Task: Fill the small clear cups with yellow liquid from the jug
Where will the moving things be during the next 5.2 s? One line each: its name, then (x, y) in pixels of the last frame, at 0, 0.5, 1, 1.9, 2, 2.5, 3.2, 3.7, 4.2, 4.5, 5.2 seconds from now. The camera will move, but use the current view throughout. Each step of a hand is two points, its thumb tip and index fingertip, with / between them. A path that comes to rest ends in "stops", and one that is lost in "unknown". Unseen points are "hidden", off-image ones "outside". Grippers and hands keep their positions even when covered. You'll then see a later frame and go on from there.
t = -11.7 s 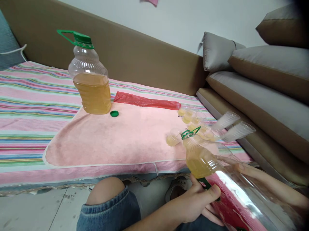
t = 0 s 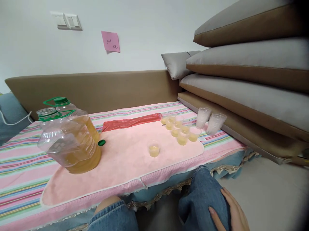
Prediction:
small clear plastic cup: (154, 150) (154, 150) (154, 150) (154, 149) (153, 145) (150, 122) (154, 121) stops
right hand: (212, 208)/(220, 191) (213, 207)/(220, 190) (202, 169)/(204, 156) (160, 151)/(157, 145) (161, 149)/(159, 144) (155, 155)/(152, 149) (159, 152)/(154, 146) (166, 151)/(163, 149) stops

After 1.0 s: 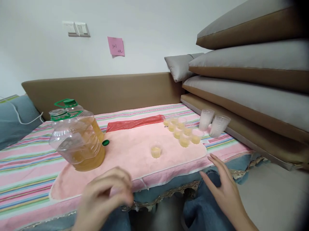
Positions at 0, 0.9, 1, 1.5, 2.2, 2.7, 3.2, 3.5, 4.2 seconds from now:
small clear plastic cup: (156, 151) (156, 150) (156, 146) (153, 123) (157, 122) stops
left hand: (137, 183)/(132, 192) (159, 151)/(148, 136) (157, 146)/(147, 134) (157, 126)/(149, 117) (161, 124)/(153, 117) stops
right hand: (204, 172)/(207, 158) (162, 152)/(160, 147) (163, 150)/(161, 145) (157, 156)/(154, 150) (162, 153)/(156, 147) (169, 152)/(165, 150) stops

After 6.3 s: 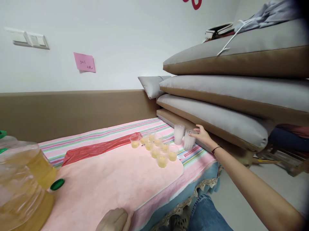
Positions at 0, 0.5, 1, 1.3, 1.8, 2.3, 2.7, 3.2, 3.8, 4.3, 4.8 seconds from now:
open clear jug with pink label: (20, 199) (20, 199) (20, 199) (20, 199) (20, 199) (20, 199) (20, 199) (20, 199) (4, 215) (9, 219) (99, 219)
small clear plastic cup: (190, 137) (191, 136) (191, 135) (193, 128) (147, 155) (126, 183) (126, 185) (126, 187) stops
right hand: (192, 130)/(193, 127) (193, 128)/(195, 124) (190, 129)/(196, 120) (189, 127)/(197, 113) (143, 165)/(145, 141) (118, 194)/(121, 166) (119, 196)/(123, 167) (67, 203)/(78, 172) outside/(40, 174) outside/(44, 175) outside/(117, 164)

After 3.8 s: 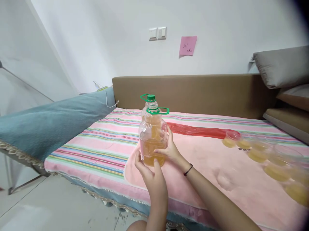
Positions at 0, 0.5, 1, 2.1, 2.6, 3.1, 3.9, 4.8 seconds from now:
open clear jug with pink label: (154, 138) (159, 142) (234, 186) outside outside outside outside outside
left hand: (152, 158)/(139, 151) (148, 155)/(140, 149) (218, 193)/(209, 162) unknown
right hand: (153, 150)/(168, 124) (157, 152)/(178, 126) (293, 215)/(283, 151) unknown

